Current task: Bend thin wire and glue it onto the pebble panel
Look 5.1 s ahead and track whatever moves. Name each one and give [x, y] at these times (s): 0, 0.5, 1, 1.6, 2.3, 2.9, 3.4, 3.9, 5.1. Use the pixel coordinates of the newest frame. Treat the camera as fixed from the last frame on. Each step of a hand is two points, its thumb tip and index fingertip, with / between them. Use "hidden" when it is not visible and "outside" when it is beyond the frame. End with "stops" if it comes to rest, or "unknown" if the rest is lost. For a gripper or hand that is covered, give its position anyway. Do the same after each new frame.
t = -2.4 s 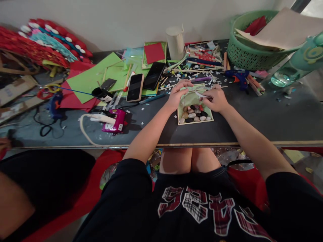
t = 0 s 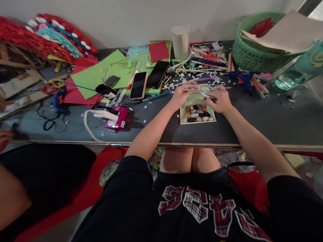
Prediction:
thin white wire loop: [205, 93] [204, 93] [204, 93] [204, 94] [204, 93] [204, 93] [204, 93] [204, 92] [206, 81]
left hand: [195, 89]/[198, 90] [196, 92]/[196, 90] [197, 94]/[192, 93] [195, 90]/[194, 89] [193, 89]/[190, 93] [193, 86]/[189, 88] [180, 77]/[177, 80] [180, 79]/[178, 79] [199, 95]/[202, 90]

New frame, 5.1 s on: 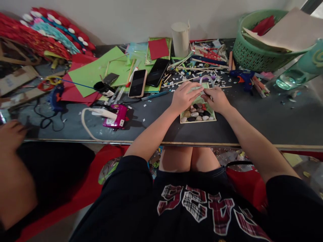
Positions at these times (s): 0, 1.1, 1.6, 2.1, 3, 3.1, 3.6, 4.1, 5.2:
thin white wire loop: [206, 80] [208, 93] [208, 93] [208, 93] [210, 83] [210, 84] [205, 86] [204, 85] [205, 89]
left hand: [199, 93]/[202, 89] [201, 96]/[199, 95] [201, 94]/[201, 92] [201, 94]/[201, 96] [201, 95]/[202, 97] [200, 92]/[199, 93] [199, 93]/[198, 91] [199, 92]/[200, 90] [202, 99]/[207, 86]
right hand: [201, 96]/[202, 98] [204, 96]/[202, 99] [204, 96]/[201, 99] [203, 97]/[205, 102] [213, 88]/[210, 94] [212, 89]/[208, 93] [201, 91]/[200, 90] [201, 91]/[203, 91] [210, 85]/[208, 90]

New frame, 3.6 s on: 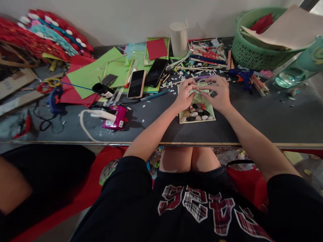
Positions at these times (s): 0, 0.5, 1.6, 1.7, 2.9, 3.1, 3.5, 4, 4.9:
left hand: [198, 92]/[197, 90] [198, 92]/[199, 90] [201, 99]/[206, 85] [200, 98]/[206, 86] [195, 92]/[197, 86] [200, 95]/[198, 87] [198, 93]/[196, 90] [197, 93]/[197, 87] [195, 88]/[197, 80]
right hand: [200, 91]/[199, 90] [200, 91]/[202, 90] [209, 84]/[207, 89] [208, 85]/[208, 90] [201, 93]/[205, 95] [200, 92]/[202, 94] [200, 92]/[198, 93] [201, 91]/[200, 88] [209, 89]/[208, 86]

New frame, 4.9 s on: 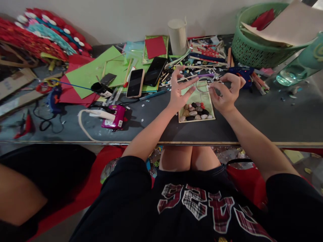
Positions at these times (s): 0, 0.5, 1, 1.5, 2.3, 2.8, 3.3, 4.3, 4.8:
left hand: [195, 87]/[197, 79] [174, 75]/[175, 73] [180, 79]/[181, 75] [176, 78]/[179, 77] [182, 82]/[180, 79] [186, 103]/[188, 103] stops
right hand: [208, 88]/[207, 85] [209, 86]/[209, 84] [204, 86]/[206, 78] [201, 90]/[204, 81] [203, 89]/[206, 81] stops

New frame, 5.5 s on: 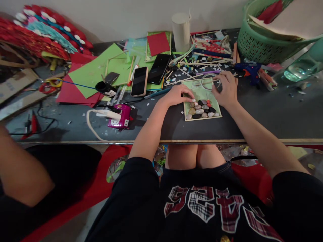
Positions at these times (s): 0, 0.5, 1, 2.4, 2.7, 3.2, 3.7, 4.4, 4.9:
small white pebble: [194, 100] [195, 82] [196, 81] [195, 80] [199, 84] [199, 84] [200, 85] [200, 85] [196, 82]
left hand: [193, 101]/[194, 100] [198, 83]/[197, 75] [194, 79]/[198, 80] [193, 77]/[195, 80] [200, 78]/[199, 86] [202, 81]/[202, 87] [203, 81]/[200, 89] [204, 81]/[201, 89] [196, 76]/[197, 85]
right hand: [209, 85]/[211, 80] [204, 81]/[204, 81] [201, 86]/[200, 86] [202, 87]/[202, 83] [201, 87]/[206, 77] [203, 87]/[206, 76] [200, 89]/[203, 77] [200, 91]/[204, 81] [214, 77]/[222, 66]

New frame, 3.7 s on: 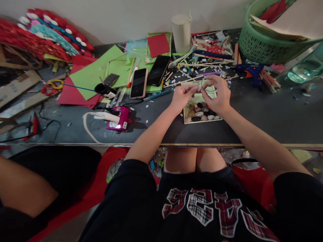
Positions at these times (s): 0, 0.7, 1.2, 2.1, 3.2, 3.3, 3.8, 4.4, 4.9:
small white pebble: [199, 87] [200, 88] [196, 84] [194, 82] [199, 87] stops
left hand: [203, 83]/[200, 91] [204, 84]/[201, 91] [196, 78]/[197, 87] [195, 78]/[196, 85] [199, 88]/[199, 88] stops
right hand: [200, 91]/[203, 79] [200, 94]/[204, 83] [214, 79]/[223, 68] [221, 76]/[225, 68] [199, 90]/[200, 91] stops

